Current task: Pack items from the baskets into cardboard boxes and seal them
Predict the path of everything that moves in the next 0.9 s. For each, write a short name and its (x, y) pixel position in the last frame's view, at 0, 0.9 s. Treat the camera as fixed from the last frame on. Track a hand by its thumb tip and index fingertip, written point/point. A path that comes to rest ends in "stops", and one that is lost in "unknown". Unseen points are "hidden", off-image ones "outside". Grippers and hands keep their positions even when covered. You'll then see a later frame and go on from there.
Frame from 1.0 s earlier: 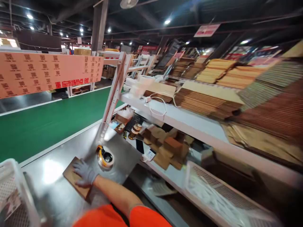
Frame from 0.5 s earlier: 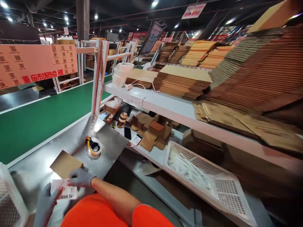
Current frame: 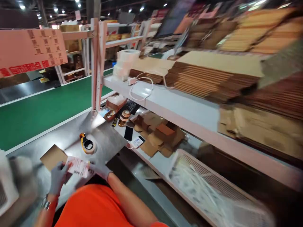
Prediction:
white printed shipping label: (79, 166) (93, 162)
left hand: (72, 160)/(68, 170) (100, 165)/(99, 167)
right hand: (83, 165)/(88, 169) (102, 159)/(100, 166)

